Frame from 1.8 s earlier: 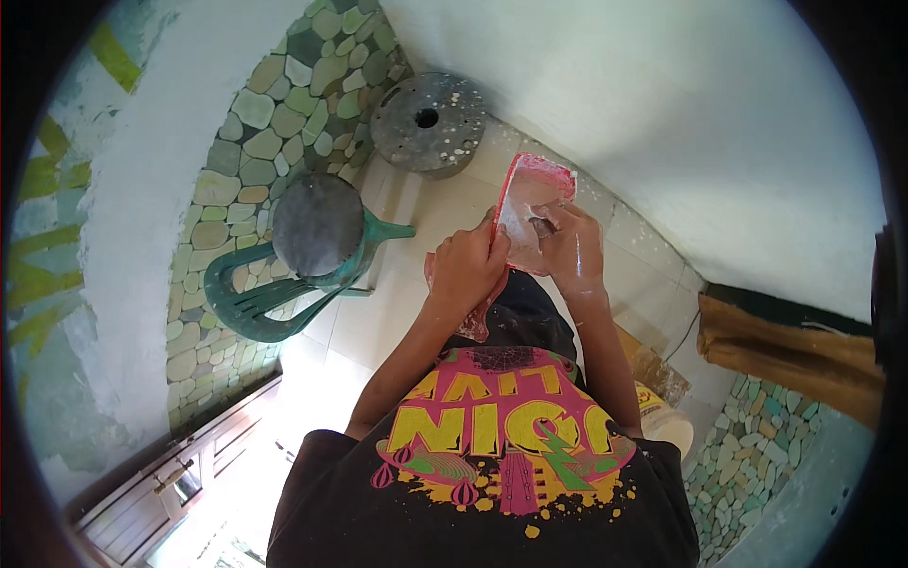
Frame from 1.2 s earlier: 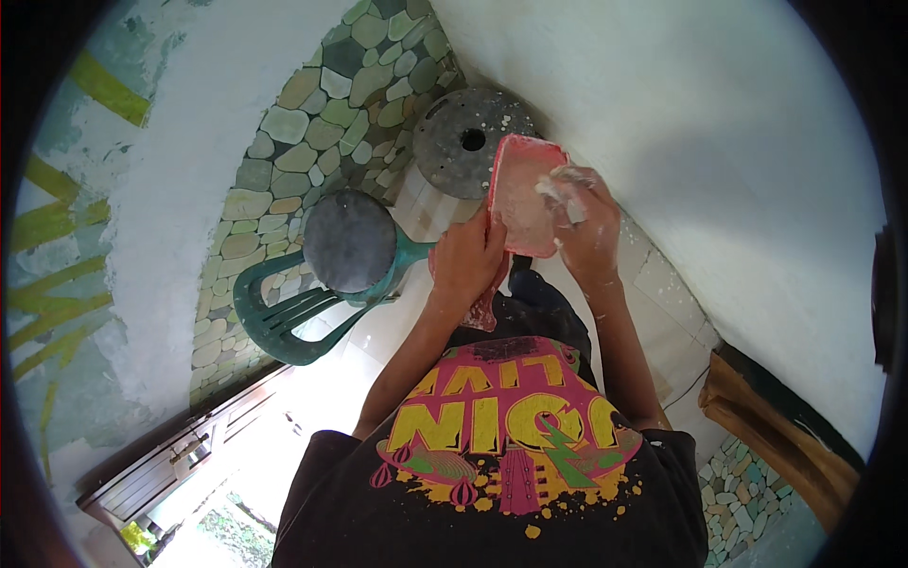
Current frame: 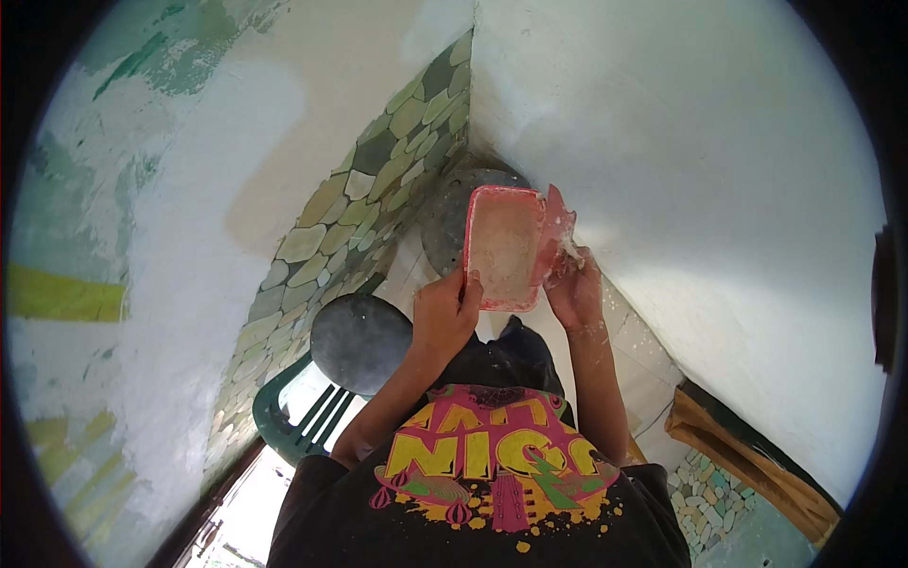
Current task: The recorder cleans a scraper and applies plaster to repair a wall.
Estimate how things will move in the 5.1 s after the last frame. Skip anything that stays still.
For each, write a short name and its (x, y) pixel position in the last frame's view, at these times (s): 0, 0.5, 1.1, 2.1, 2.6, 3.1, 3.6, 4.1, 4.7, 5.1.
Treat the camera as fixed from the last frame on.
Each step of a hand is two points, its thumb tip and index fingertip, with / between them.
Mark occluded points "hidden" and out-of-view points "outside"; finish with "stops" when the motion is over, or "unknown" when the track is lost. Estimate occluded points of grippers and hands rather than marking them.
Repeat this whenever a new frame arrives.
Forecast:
red plastic plaster tub: (504, 247) (466, 235) (430, 203) (437, 237) (424, 240) (423, 247) (427, 239) (435, 237) (430, 229) (433, 229)
red plastic scraper: (555, 234) (517, 199) (592, 202) (463, 241) (428, 245) (427, 251) (424, 245) (436, 237) (441, 233) (430, 243)
left hand: (474, 276)/(468, 285) (411, 220)/(433, 204) (386, 209)/(433, 184) (385, 247)/(432, 205) (380, 259)/(417, 219) (370, 259)/(412, 213) (376, 249)/(418, 212) (384, 240)/(431, 202) stops
right hand: (582, 244)/(559, 227) (540, 209)/(514, 197) (633, 219)/(624, 188) (460, 267)/(461, 221) (438, 276)/(447, 263) (434, 279)/(452, 272) (438, 273)/(453, 264) (442, 262)/(460, 256) (441, 269)/(450, 252) (443, 272)/(451, 263)

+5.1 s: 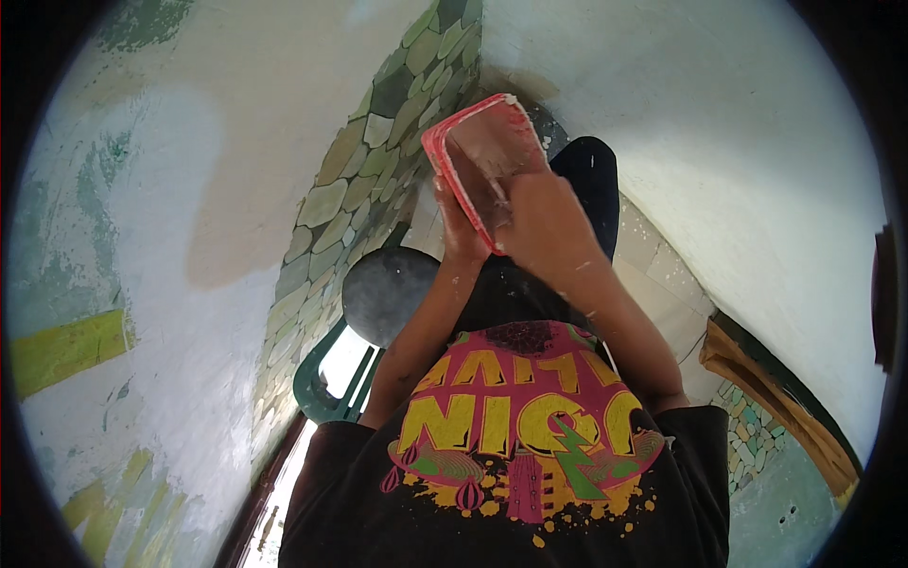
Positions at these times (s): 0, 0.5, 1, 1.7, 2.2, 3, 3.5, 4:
red plastic plaster tub: (485, 166) (491, 158) (490, 156) (499, 151) (505, 153) (517, 154) (502, 157) (518, 148)
red plastic scraper: (490, 182) (496, 175) (519, 153) (525, 145) (508, 156) (522, 145) (541, 141) (525, 144)
left hand: (429, 180)/(471, 141) (439, 172)/(479, 131) (443, 165)/(476, 128) (443, 160)/(486, 121) (443, 146)/(492, 119) (459, 143)/(501, 116) (458, 147)/(494, 127) (479, 130)/(510, 118)
right hand: (509, 213)/(515, 203) (521, 202)/(529, 194) (524, 191)/(536, 183) (523, 181)/(531, 178) (527, 183)/(543, 181) (533, 178)/(548, 176) (537, 189)/(550, 186) (537, 166)/(529, 137)

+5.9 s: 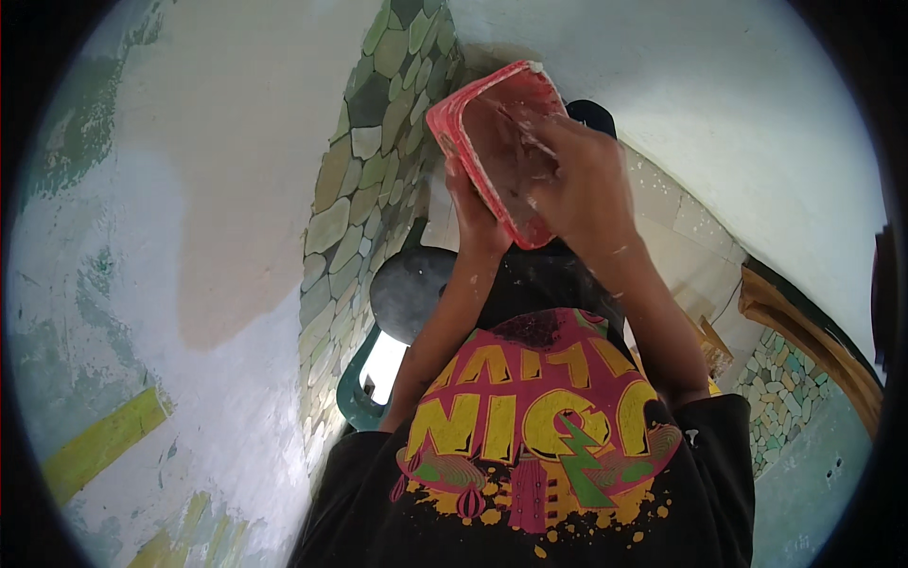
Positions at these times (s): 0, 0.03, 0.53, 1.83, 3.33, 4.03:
red plastic plaster tub: (499, 148) (503, 145) (494, 140) (517, 128) (494, 144) (491, 139)
red plastic scraper: (528, 138) (530, 144) (555, 146) (526, 167) (483, 169) (478, 177)
left hand: (443, 161)/(477, 117) (442, 160)/(477, 114) (431, 153)/(471, 109) (450, 147)/(489, 108) (444, 173)/(478, 131) (429, 169)/(463, 134)
right hand: (531, 184)/(509, 143) (528, 180)/(509, 139) (547, 177)/(537, 131) (554, 185)/(539, 143) (513, 193)/(482, 147) (505, 209)/(479, 168)

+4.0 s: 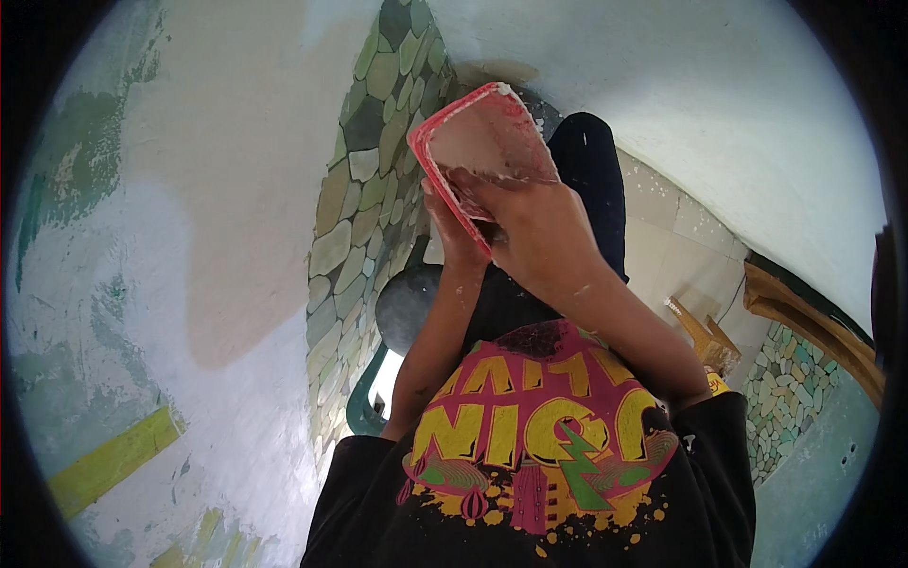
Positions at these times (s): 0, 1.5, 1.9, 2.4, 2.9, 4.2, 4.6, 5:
red plastic plaster tub: (481, 156) (494, 155) (497, 152) (511, 149) (500, 146) (510, 149) (513, 146) (519, 149)
red plastic scraper: (470, 196) (533, 158) (522, 159) (552, 162) (547, 156) (510, 174) (533, 168) (543, 181)
left hand: (422, 190)/(455, 152) (433, 168)/(475, 121) (431, 165)/(472, 119) (439, 158)/(484, 115) (437, 154)/(478, 117) (431, 162)/(478, 115) (441, 159)/(489, 110) (438, 159)/(490, 113)
right hand: (497, 225)/(470, 186) (532, 207)/(517, 166) (535, 211)/(522, 166) (556, 218)/(541, 182) (539, 209)/(528, 170) (531, 222)/(519, 182) (551, 214)/(541, 164) (564, 216)/(550, 172)

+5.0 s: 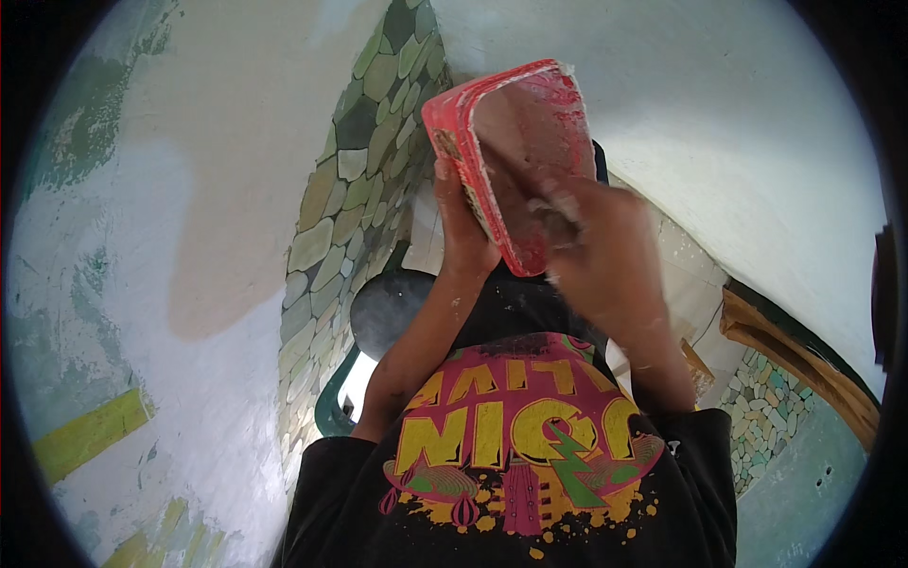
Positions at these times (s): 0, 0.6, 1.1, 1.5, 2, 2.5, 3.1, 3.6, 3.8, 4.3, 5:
red plastic plaster tub: (511, 159) (506, 154) (445, 238) (450, 155) outside hidden hidden hidden hidden hidden hidden
red plastic scraper: (532, 192) (557, 166) (455, 253) (482, 137) hidden hidden hidden hidden hidden hidden hidden
left hand: (432, 161)/(487, 122) (433, 157)/(471, 124) (391, 239)/(421, 215) (403, 157)/(440, 143) outside unknown
right hand: (549, 227)/(539, 183) (555, 225)/(548, 176) (477, 281)/(459, 241) (509, 170)/(488, 127) unknown

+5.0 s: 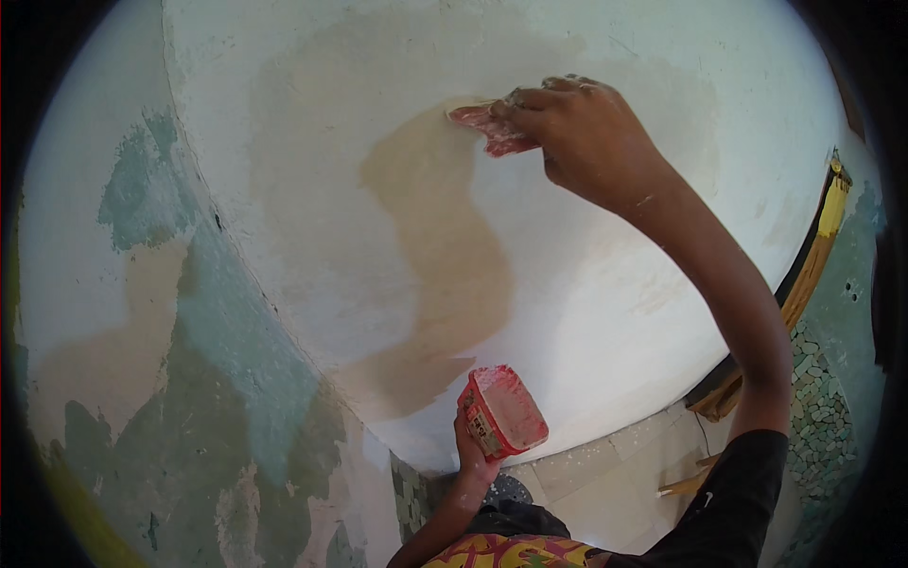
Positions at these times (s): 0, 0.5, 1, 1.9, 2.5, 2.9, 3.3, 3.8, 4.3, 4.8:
red plastic plaster tub: (502, 412) (501, 416) (507, 421) (508, 428) (497, 429) (499, 421) (517, 424) stops
red plastic scraper: (491, 125) (512, 148) (505, 96) (539, 9) (604, 27) (567, 100) (574, 70) (551, 64) (497, 93) (655, 36)
left hand: (462, 405)/(486, 387) (460, 409)/(485, 391) (465, 414)/(490, 396) (466, 424)/(493, 405) (455, 425)/(480, 406) (458, 414)/(485, 397) (476, 414)/(502, 399) (471, 422)/(499, 407) (469, 419)/(494, 404) (474, 415)/(499, 402)
right hand: (555, 121)/(516, 111) (561, 118)/(516, 120) (566, 92)/(503, 79) (568, 50)/(532, 35) (611, 33)/(584, 14) (609, 119)/(568, 87) (621, 96)/(578, 65) (604, 94)/(565, 58) (541, 118)/(507, 80) (671, 34)/(654, 14)

